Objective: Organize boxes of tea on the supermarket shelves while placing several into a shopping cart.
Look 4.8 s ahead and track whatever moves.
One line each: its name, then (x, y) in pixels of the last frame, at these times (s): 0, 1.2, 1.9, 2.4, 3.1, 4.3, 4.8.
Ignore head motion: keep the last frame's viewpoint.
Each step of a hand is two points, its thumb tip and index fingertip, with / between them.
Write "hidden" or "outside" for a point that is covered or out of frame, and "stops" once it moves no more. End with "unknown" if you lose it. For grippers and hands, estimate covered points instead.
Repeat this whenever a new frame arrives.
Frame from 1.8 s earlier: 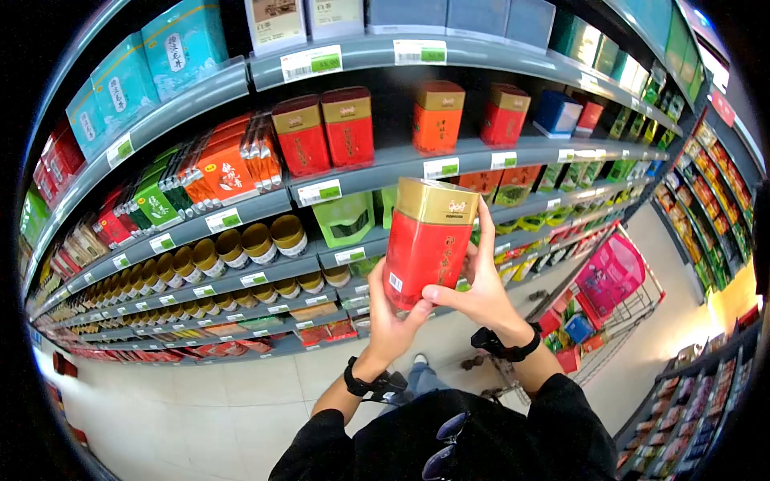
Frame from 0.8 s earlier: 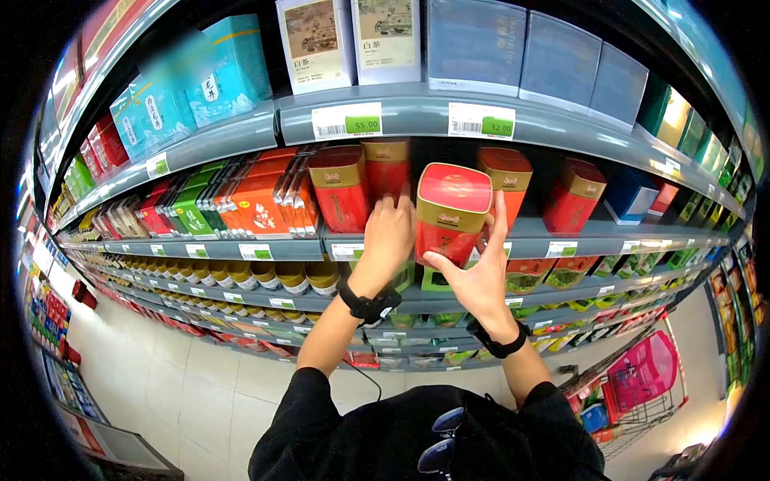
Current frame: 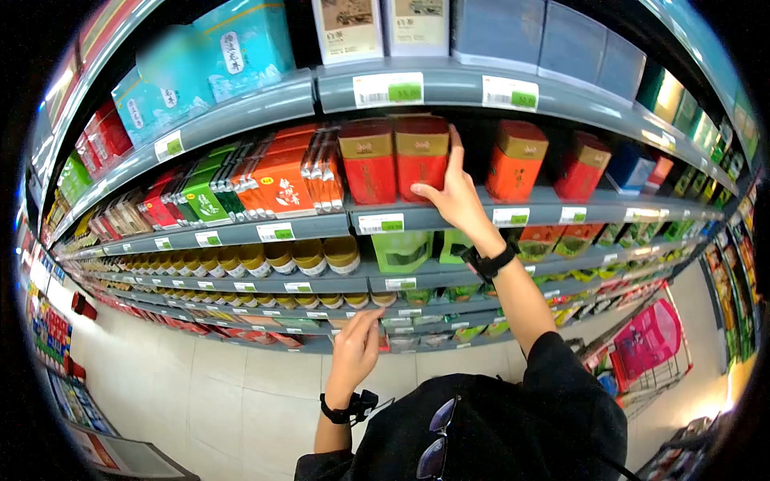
red tea tin with gold lid: hidden (550, 416) (550, 416) (621, 380) (596, 337) (618, 170) (601, 165)
left hand: (376, 323)/(381, 310) (558, 399)/(559, 398) (559, 414)/(570, 398) (637, 395)/(636, 378) (594, 380)/(589, 332) (587, 192)/(575, 157) (578, 191)/(571, 159)
right hand: (416, 184)/(450, 128) (571, 416)/(576, 416) (580, 404)/(579, 408) (663, 394)/(665, 381) (611, 363)/(631, 326) (610, 184)/(636, 163) (596, 183)/(623, 167)

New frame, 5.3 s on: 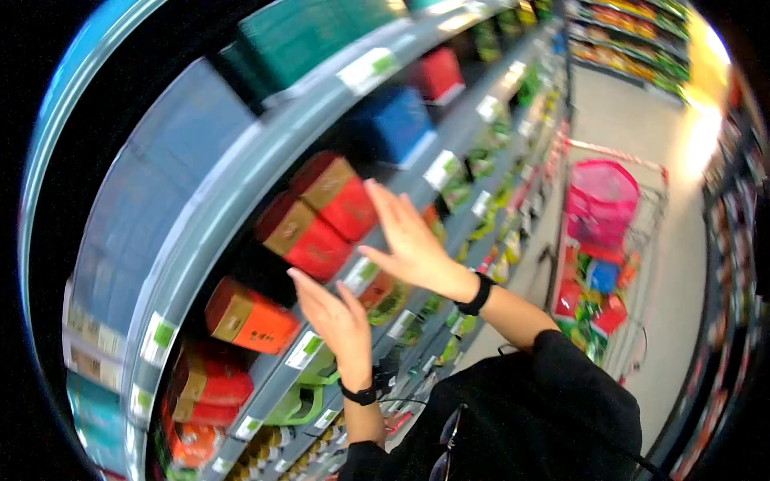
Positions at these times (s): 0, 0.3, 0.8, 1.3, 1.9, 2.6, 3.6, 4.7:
red tea tin with gold lid: (548, 354) (548, 354) (548, 354) (548, 354) (546, 361) (606, 283) (493, 404) (364, 360)
left hand: (339, 284)/(293, 270) (390, 335)/(358, 314) (446, 406)/(434, 387) (491, 419)/(480, 408) (510, 403)/(497, 395) (557, 324)/(550, 308) (512, 422)/(442, 450) (414, 388)/(327, 397)
right hand: (364, 249)/(374, 183) (471, 317)/(471, 278) (591, 334)/(597, 325) (540, 359)/(549, 340) (541, 364)/(542, 351) (609, 281)/(604, 266) (499, 445)/(491, 358) (432, 372)/(375, 318)

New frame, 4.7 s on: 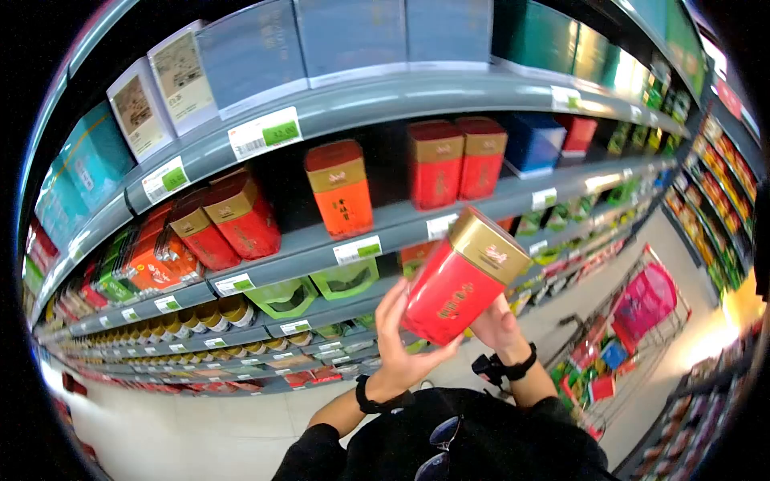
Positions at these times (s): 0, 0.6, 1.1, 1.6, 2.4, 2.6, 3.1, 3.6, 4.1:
red tea tin with gold lid: (480, 158) (480, 158) (480, 158) (481, 148) (476, 124) (476, 124) (476, 124) hidden hidden
red tea tin with gold lid: (463, 278) (512, 222) (538, 203) (564, 201) (489, 149) (483, 148) (479, 148) (479, 159) (479, 159)
left hand: (456, 334)/(401, 293) (378, 222)/(353, 190) (440, 217)/(449, 190) (502, 198)/(500, 173) (473, 267)/(475, 254) (466, 275)/(468, 264) (451, 312)/(453, 302) (468, 381)/(472, 374) (521, 406)/(523, 401)
right hand: (512, 316)/(466, 258) (502, 250)/(508, 217) (515, 213)/(551, 191) (545, 202)/(595, 190) (473, 157)/(522, 135) (467, 154)/(518, 135) (466, 162)/(517, 143) (609, 337)/(631, 318) (621, 439)/(625, 438)

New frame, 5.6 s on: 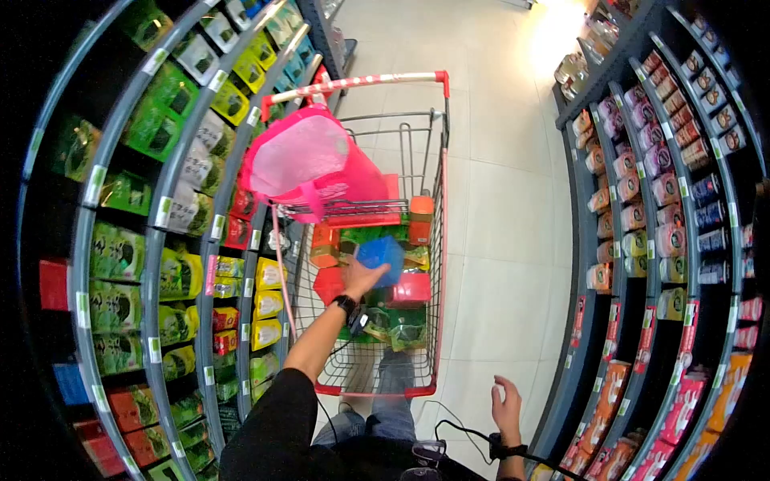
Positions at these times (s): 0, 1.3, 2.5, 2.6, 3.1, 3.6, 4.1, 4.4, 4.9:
blue tea box: (380, 261) outside outside outside (126, 468) hidden hidden hidden hidden
right hand: (496, 388)/(499, 378) outside (137, 472)/(135, 473) (134, 475)/(133, 463) (122, 448)/(126, 436) unknown

